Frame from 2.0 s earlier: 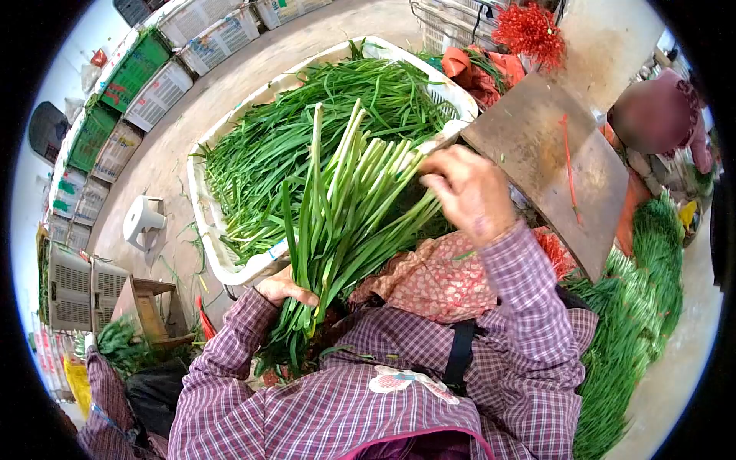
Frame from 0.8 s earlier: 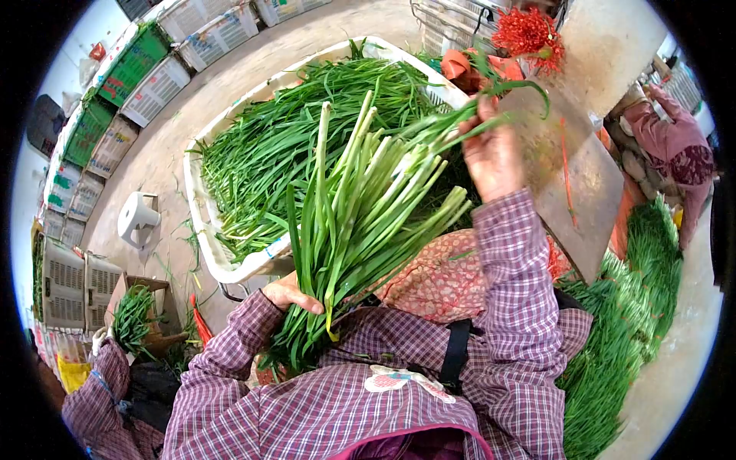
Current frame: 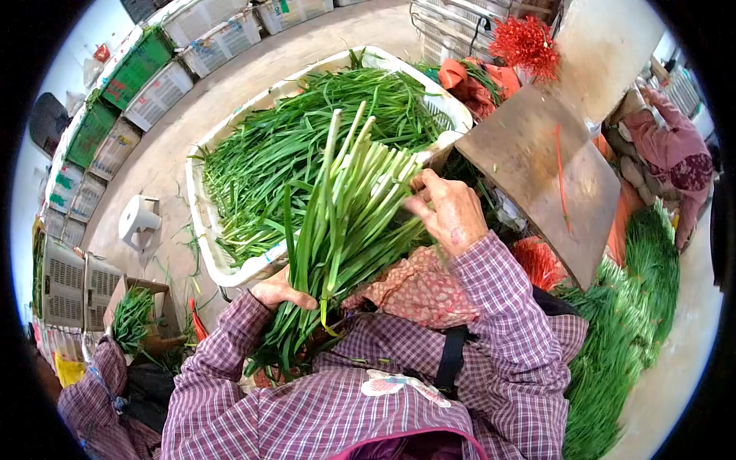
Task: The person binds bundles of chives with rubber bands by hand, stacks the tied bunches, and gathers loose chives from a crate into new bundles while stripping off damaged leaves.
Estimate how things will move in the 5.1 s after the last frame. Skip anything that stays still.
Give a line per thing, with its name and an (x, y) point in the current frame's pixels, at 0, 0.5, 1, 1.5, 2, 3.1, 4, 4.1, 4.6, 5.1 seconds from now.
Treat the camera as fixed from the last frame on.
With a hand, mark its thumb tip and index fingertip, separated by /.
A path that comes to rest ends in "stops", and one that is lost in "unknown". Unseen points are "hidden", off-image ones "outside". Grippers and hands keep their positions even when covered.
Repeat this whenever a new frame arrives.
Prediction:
bunch of green chives: (343, 224) (325, 211) (329, 206) (329, 212) (331, 214) (327, 234) (333, 236) (334, 236) (330, 236) (329, 238)
left hand: (311, 311)/(323, 268) (285, 274)/(287, 228) (279, 242)/(284, 190) (273, 235)/(291, 193) (276, 236)/(294, 192) (279, 234)/(328, 203) (288, 236)/(332, 206) (289, 235)/(337, 207) (290, 235)/(331, 207) (290, 237)/(331, 210)
right hand: (409, 202)/(420, 189) (501, 162)/(504, 151) (453, 159)/(462, 158) (420, 158)/(438, 152) (418, 197)/(421, 183) (405, 174)/(411, 169) (418, 172)/(418, 168) (406, 173)/(408, 169) (413, 153)/(410, 153) (405, 175)/(406, 175)

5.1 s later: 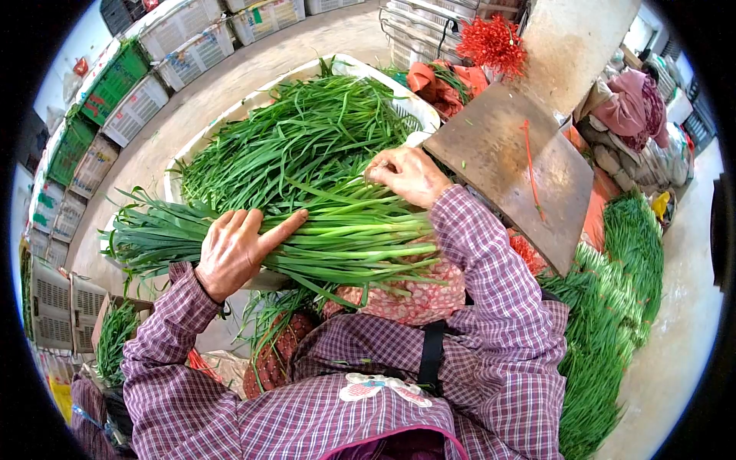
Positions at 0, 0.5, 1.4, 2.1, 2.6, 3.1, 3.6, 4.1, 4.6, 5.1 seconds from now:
bunch of green chives: (301, 239) (304, 243) (306, 245) (299, 241) (299, 244) (296, 225) (267, 171) (302, 203) (300, 210) (397, 177)
left hand: (265, 241)/(302, 212) (264, 244)/(302, 215) (265, 243)/(302, 217) (254, 240)/(291, 211) (253, 239)/(289, 212) (245, 242)/(257, 199) (256, 254)/(264, 214) (299, 277)/(310, 239) (288, 271)/(297, 253) (405, 238)/(416, 215)
right hand: (372, 175)/(374, 175) (396, 190)/(398, 185) (390, 182)/(395, 177) (407, 214)/(416, 211) (395, 221)/(404, 217) (469, 187)/(476, 192) (443, 206)/(450, 210) (344, 209)/(330, 189) (553, 111)/(539, 96) (479, 124)/(419, 120)

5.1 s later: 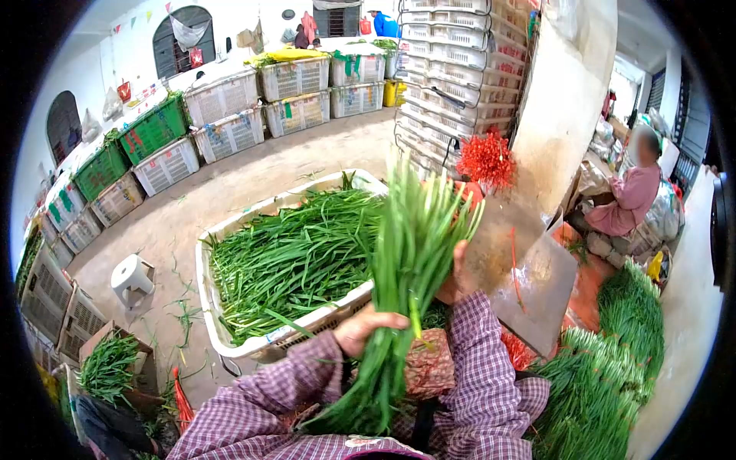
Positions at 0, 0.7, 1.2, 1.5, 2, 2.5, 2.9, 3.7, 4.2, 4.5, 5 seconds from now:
bunch of green chives: (400, 282) (419, 317) (410, 318) (414, 317) (420, 319) (440, 324) (441, 327) (434, 323) (467, 324) (492, 320) (437, 303)
left hand: (404, 323)/(413, 309) (322, 263)/(344, 251) (399, 256)/(405, 244) (407, 257)/(409, 240) (408, 265)/(415, 244) (422, 260)/(426, 250) (415, 253)/(418, 259) (418, 263)/(425, 256) (324, 199)/(338, 203) (284, 168)/(299, 178) (425, 247)/(416, 268)
right hand: (459, 243)/(419, 240) (440, 290)/(424, 281) (412, 303)/(407, 272) (437, 279)/(429, 254) (469, 258)/(445, 236) (445, 246)/(442, 233) (459, 242)/(457, 231) (435, 248)/(433, 238) (531, 228)/(520, 219) (558, 213)/(557, 203) (420, 217)/(418, 211)

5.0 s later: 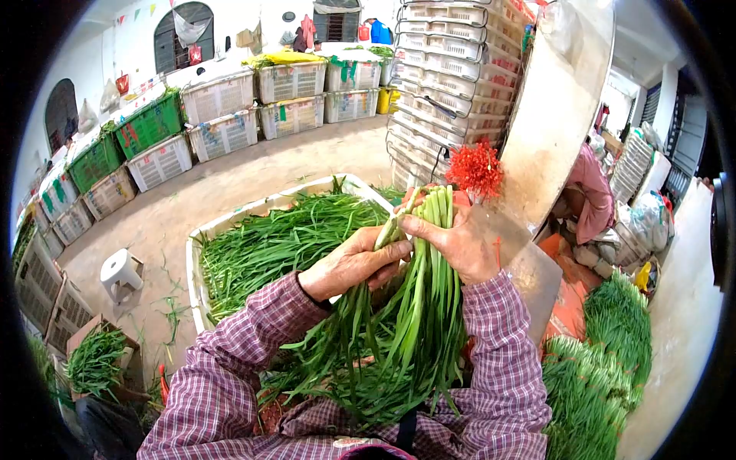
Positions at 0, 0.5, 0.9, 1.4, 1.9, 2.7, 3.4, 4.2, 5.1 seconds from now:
bunch of green chives: (420, 299) (439, 297) (497, 274) (440, 295) (425, 302) (383, 292) (339, 278) (416, 274) (361, 275)
left hand: (409, 246)/(400, 265) (379, 261)/(391, 264) (303, 268)/(307, 278) (258, 204)/(266, 216) (186, 185)/(196, 190) (181, 219)/(189, 222) (178, 224)/(193, 225) (218, 245)/(234, 252) (221, 220)/(248, 216)
right hand: (405, 217)/(404, 213) (496, 196)/(496, 190) (608, 206)/(604, 196) (441, 223)/(440, 213) (411, 239)/(412, 236) (299, 287)/(301, 282) (326, 233)/(327, 226) (515, 188)/(520, 182) (352, 215)/(353, 215)

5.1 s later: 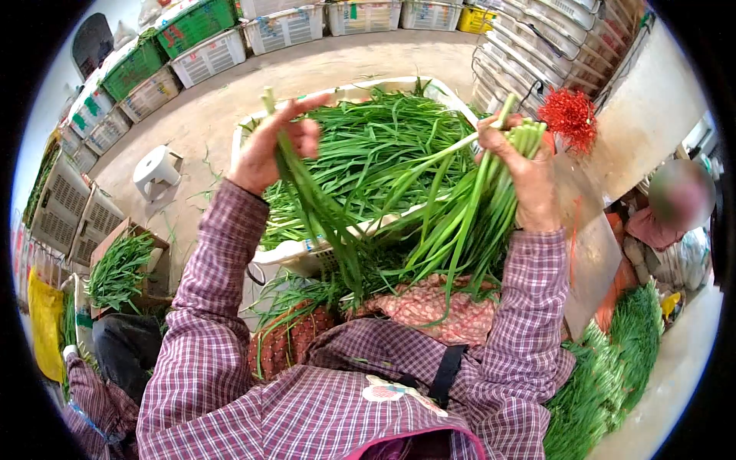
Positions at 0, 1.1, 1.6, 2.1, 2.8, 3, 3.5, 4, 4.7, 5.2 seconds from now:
bunch of green chives: (477, 207) (459, 214) (431, 177) (373, 104) (376, 77) (378, 89) (374, 107) (376, 112) (379, 122) (389, 138)
left hand: (287, 101)/(325, 100) (463, 122)/(483, 132) (436, 67)/(450, 69) outside outside outside (269, 4)/(278, 6) (274, 15)/(286, 14) (312, 22)/(323, 19) (342, 36)/(348, 32)
right hand: (487, 126)/(484, 126) (462, 111)/(459, 104) (494, 123)/(491, 72) (525, 230)/(528, 218) (472, 162)/(463, 152) (454, 168)/(451, 157) (477, 160)/(473, 152) (439, 173)/(443, 161) (456, 165)/(460, 164) (569, 208)/(568, 206)

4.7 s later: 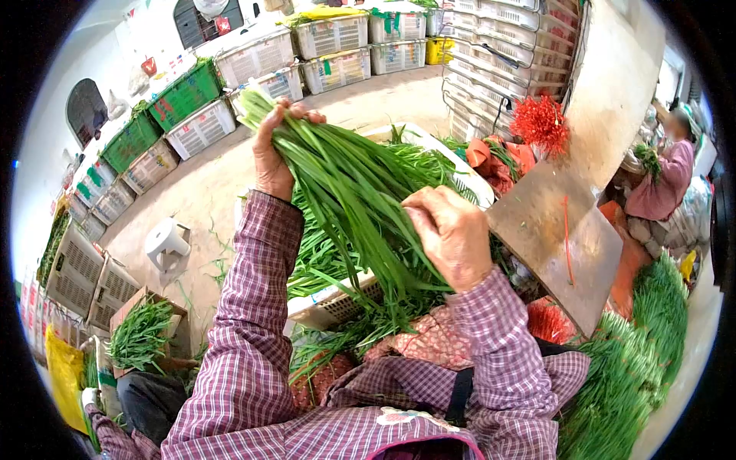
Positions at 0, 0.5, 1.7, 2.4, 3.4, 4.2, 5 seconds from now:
bunch of green chives: (345, 184) (358, 194) (400, 289) (402, 293) (412, 284) (413, 287) (422, 286)
left hand: (276, 111)/(285, 105) (303, 117)/(309, 110) (364, 204)/(384, 194) (375, 209)/(403, 188) (388, 215)/(408, 189) (417, 208)/(422, 192) (428, 232)/(437, 194)
right hand: (412, 206)/(415, 205) (520, 215)/(521, 214) (449, 258)/(459, 224) (420, 259)/(410, 258) (474, 287)/(469, 289) (424, 259)/(428, 247) (436, 214)/(435, 225)

